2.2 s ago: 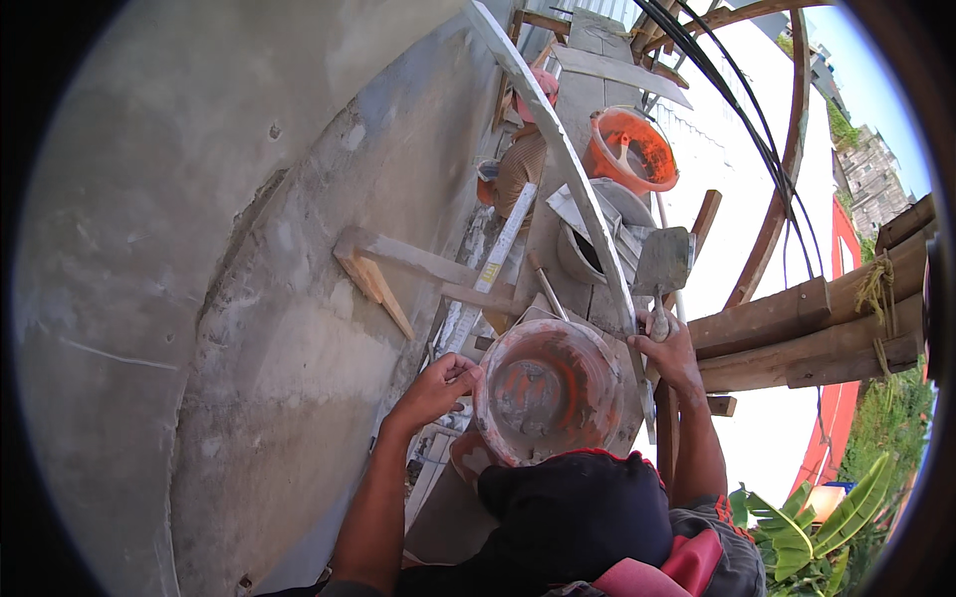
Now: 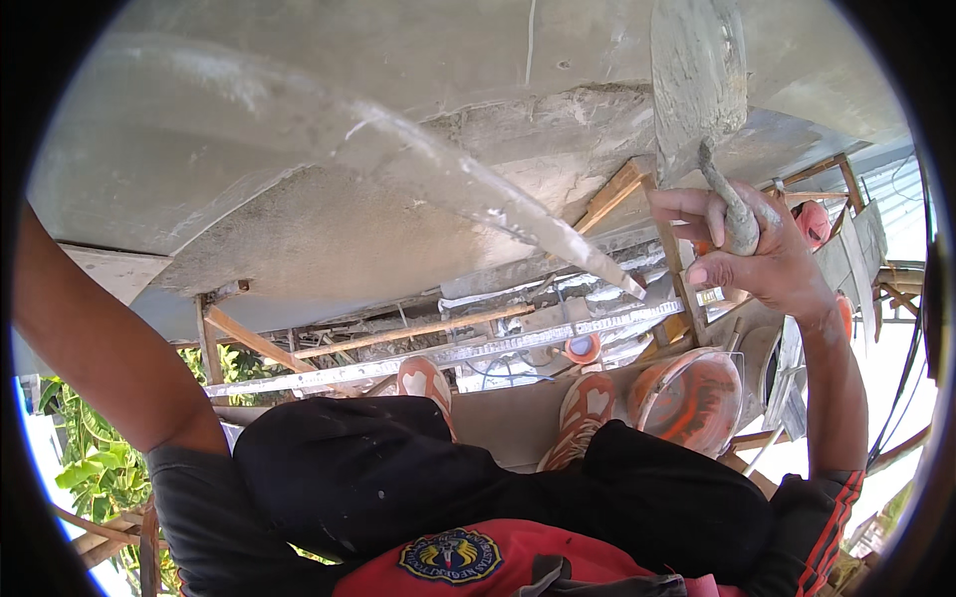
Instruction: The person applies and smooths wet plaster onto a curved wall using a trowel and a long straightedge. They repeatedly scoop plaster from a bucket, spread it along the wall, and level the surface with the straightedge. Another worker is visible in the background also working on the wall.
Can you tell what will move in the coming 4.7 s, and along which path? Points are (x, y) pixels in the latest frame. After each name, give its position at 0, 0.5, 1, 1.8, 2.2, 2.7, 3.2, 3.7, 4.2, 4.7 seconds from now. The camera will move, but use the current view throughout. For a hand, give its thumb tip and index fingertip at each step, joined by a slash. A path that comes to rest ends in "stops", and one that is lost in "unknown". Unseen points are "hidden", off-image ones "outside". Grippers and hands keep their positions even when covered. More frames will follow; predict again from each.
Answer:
long metal straightedge: hidden (204, 325) (210, 348) (196, 355) (209, 357) (202, 383) (205, 382) (191, 375) (212, 383) (195, 361)
wooden-handled trowel: (705, 134) (344, 292) (274, 336) (255, 352) (285, 344) (355, 281) (320, 327) (250, 344) (386, 274) (233, 364)
right hand: (690, 278)/(718, 244) (364, 344)/(379, 311) (291, 383)/(299, 359) (277, 392)/(283, 365) (310, 379)/(314, 353) (353, 317)/(367, 304) (329, 357)/(340, 336) (275, 384)/(284, 358) (382, 318)/(394, 304) (259, 409)/(264, 383)

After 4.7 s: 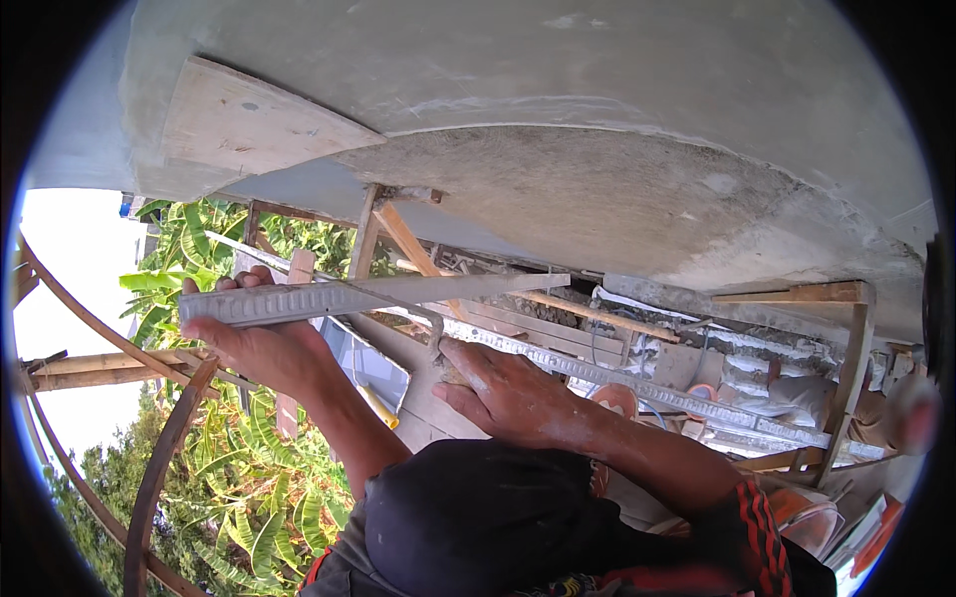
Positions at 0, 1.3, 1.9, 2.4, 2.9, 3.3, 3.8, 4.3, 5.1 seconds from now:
long metal straightedge: (373, 294) (415, 308) (374, 309) (367, 297) (373, 298) (366, 306) (373, 315) (367, 320) (382, 296)
wooden-handled trowel: (424, 313) (552, 256) (572, 293) (595, 278) (638, 271) (489, 321) (599, 287) (597, 285) (551, 269)
left hand: (181, 341)/(201, 281) (197, 378)/(213, 295) (242, 349)/(285, 313) (213, 356)/(252, 320) (213, 363)/(249, 333) (214, 372)/(270, 340) (211, 373)/(266, 353) (227, 366)/(284, 340) (225, 354)/(278, 322)
right hand: (447, 391)/(454, 350) (538, 316)/(558, 284) (560, 340)/(577, 326) (577, 326)/(593, 310) (617, 311)/(634, 300) (510, 381)/(521, 347) (592, 334)/(610, 312) (621, 295)/(598, 316) (555, 326)/(575, 297)

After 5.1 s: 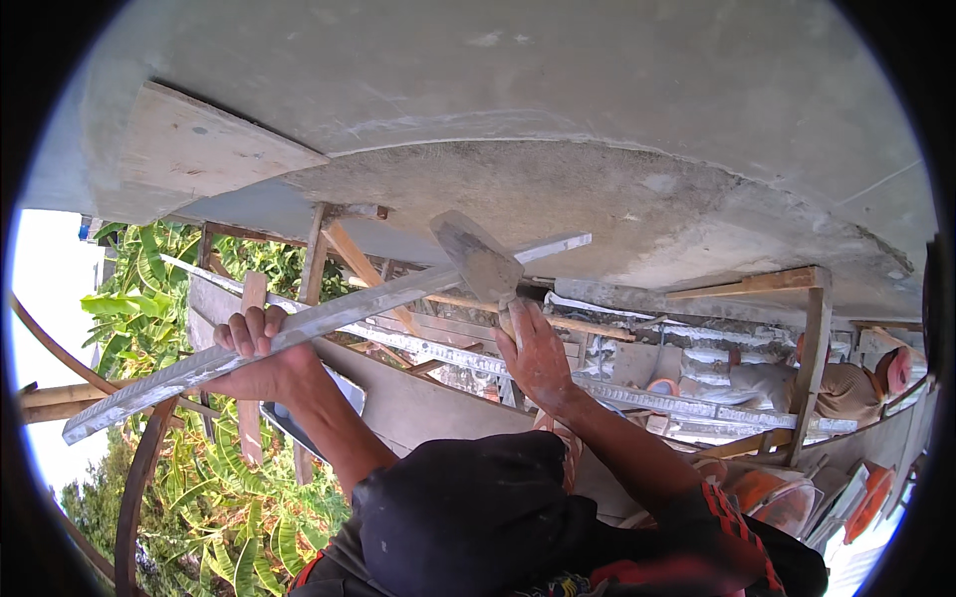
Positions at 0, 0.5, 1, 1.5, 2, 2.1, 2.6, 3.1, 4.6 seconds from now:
long metal straightedge: (329, 316) (297, 334) (281, 349) (290, 347) (338, 316) (334, 315) (334, 308) (446, 281) (834, 318)
wooden-handled trowel: (493, 279) (467, 326) (530, 294) (558, 302) (609, 289) (595, 298) (595, 300) (795, 340) (897, 383)
left hand: (184, 381)/(231, 347) (177, 423)/(218, 383) (162, 445)/(203, 398) (168, 414)/(208, 373) (243, 351)/(269, 312) (246, 347)/(271, 308) (257, 336)/(286, 296) (345, 287)/(385, 260) (850, 324)/(844, 284)
right hand: (500, 334)/(518, 304) (493, 381)/(502, 348) (534, 331)/(551, 303) (560, 348)/(573, 320) (584, 343)/(611, 317) (585, 342)/(612, 317) (593, 365)/(615, 329) (781, 410)/(800, 387) (899, 351)/(890, 351)

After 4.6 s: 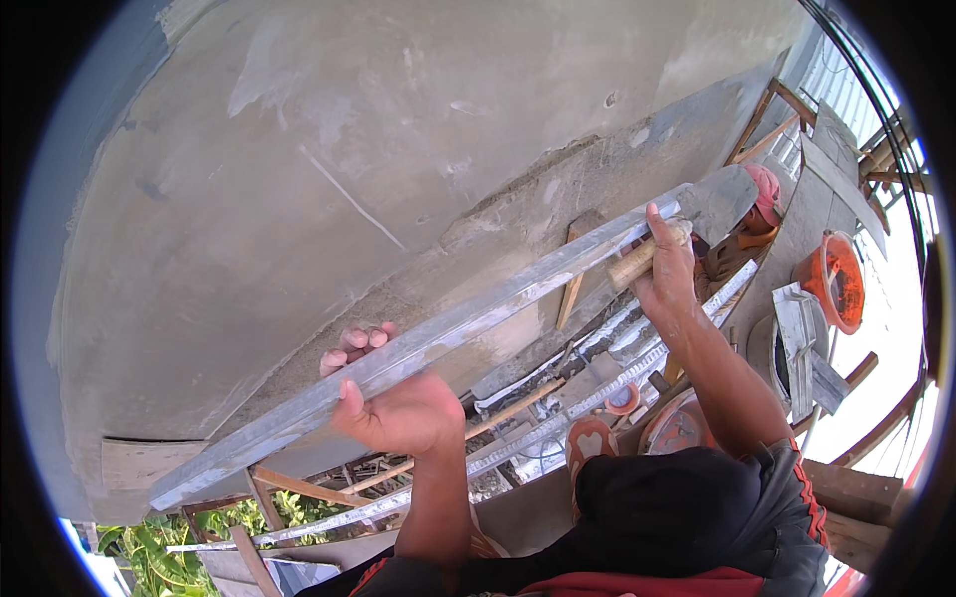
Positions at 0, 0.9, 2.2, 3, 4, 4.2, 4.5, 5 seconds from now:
long metal straightedge: (433, 339) (498, 219) (487, 213) (509, 291) (466, 306) (462, 301) (475, 250) (469, 227)
wooden-handled trowel: (690, 224) (648, 179) (650, 166) (647, 194) (632, 253) (617, 265) (660, 255) (666, 238)
left hand: (348, 381)/(343, 356) (428, 263)/(440, 256) (422, 253)/(436, 244) (456, 318)/(462, 308) (432, 315)/(448, 313) (431, 311)/(446, 307) (417, 293)/(429, 284) (406, 268)/(417, 258)
right hand: (654, 207)/(656, 214) (631, 155)/(623, 157) (630, 144)/(624, 145) (617, 204)/(635, 197) (613, 292)/(632, 282) (613, 298)/(628, 291) (636, 266)/(640, 271) (641, 244)/(645, 249)

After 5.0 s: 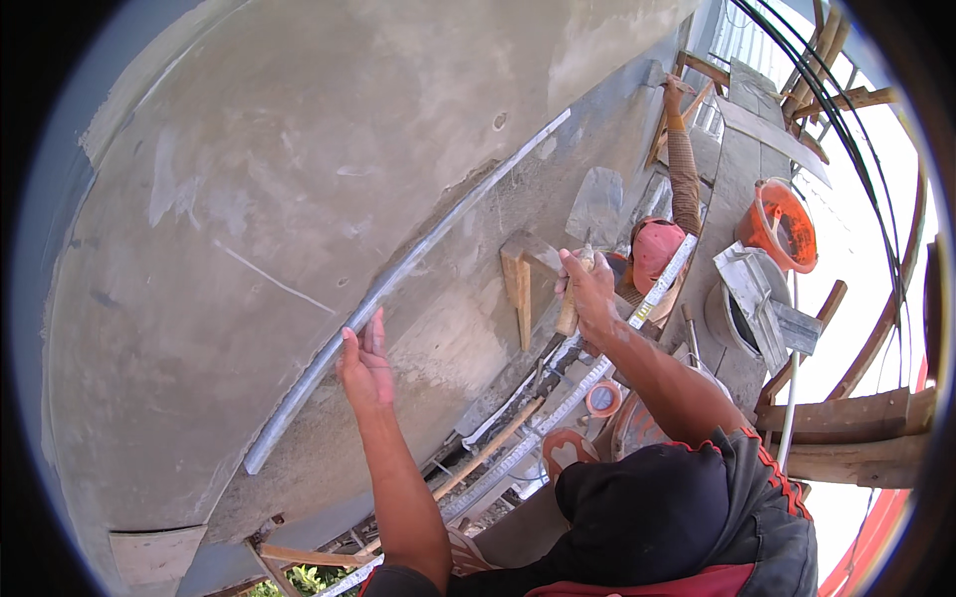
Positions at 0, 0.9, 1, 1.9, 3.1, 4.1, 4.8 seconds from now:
long metal straightedge: (396, 276) (386, 283) (384, 284) (383, 290) (387, 285) (378, 304) (379, 296)
wooden-handled trowel: (589, 239) (554, 199) (552, 189) (541, 178) stops
left hand: (345, 328)/(355, 317) (343, 328)/(354, 321) (343, 328)/(353, 323) (346, 332)/(360, 345) (344, 333)/(358, 334) (349, 325)/(358, 316) (347, 328)/(357, 321)
right hand: (563, 251)/(570, 255) (528, 188)/(532, 195) (524, 180)/(526, 186) (516, 167)/(521, 169) stops

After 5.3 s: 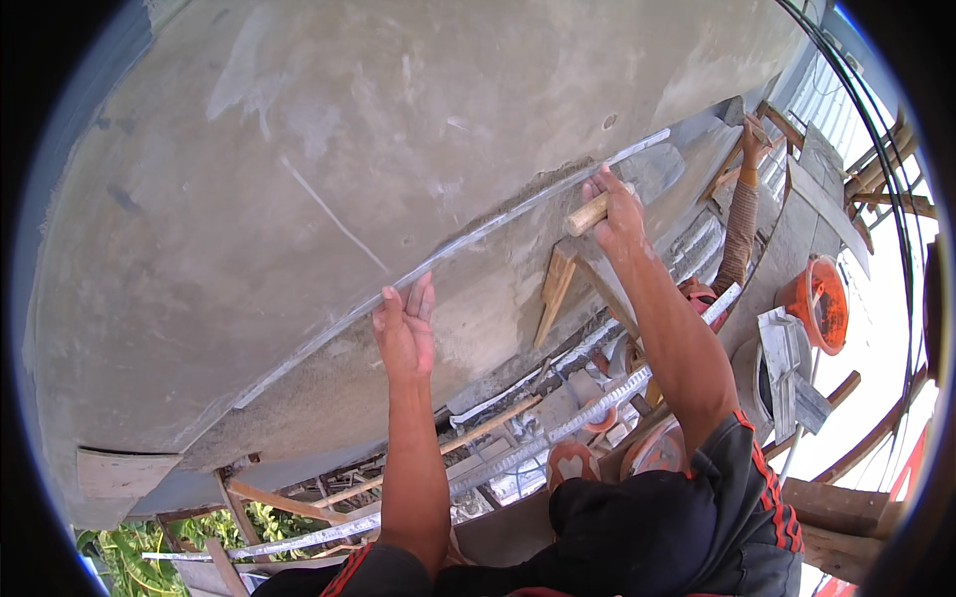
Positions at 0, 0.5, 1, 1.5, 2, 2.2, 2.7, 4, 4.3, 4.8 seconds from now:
long metal straightedge: (444, 252) (440, 255) (439, 254) (437, 254) (438, 255) (440, 254) (439, 255) (419, 266) stops
wooden-handled trowel: (627, 190) (552, 278) (533, 285) (522, 290) (541, 270) (541, 269) (532, 272) (557, 382) (566, 401) (610, 365)
right hand: (604, 170)/(604, 176) (533, 302)/(538, 308) (516, 322)/(523, 326) (511, 327)/(519, 327) (525, 304)/(531, 305) (523, 303)/(531, 307) (514, 308)/(521, 312) (572, 412)/(578, 389) (593, 425)/(598, 405) (626, 390)/(624, 361)

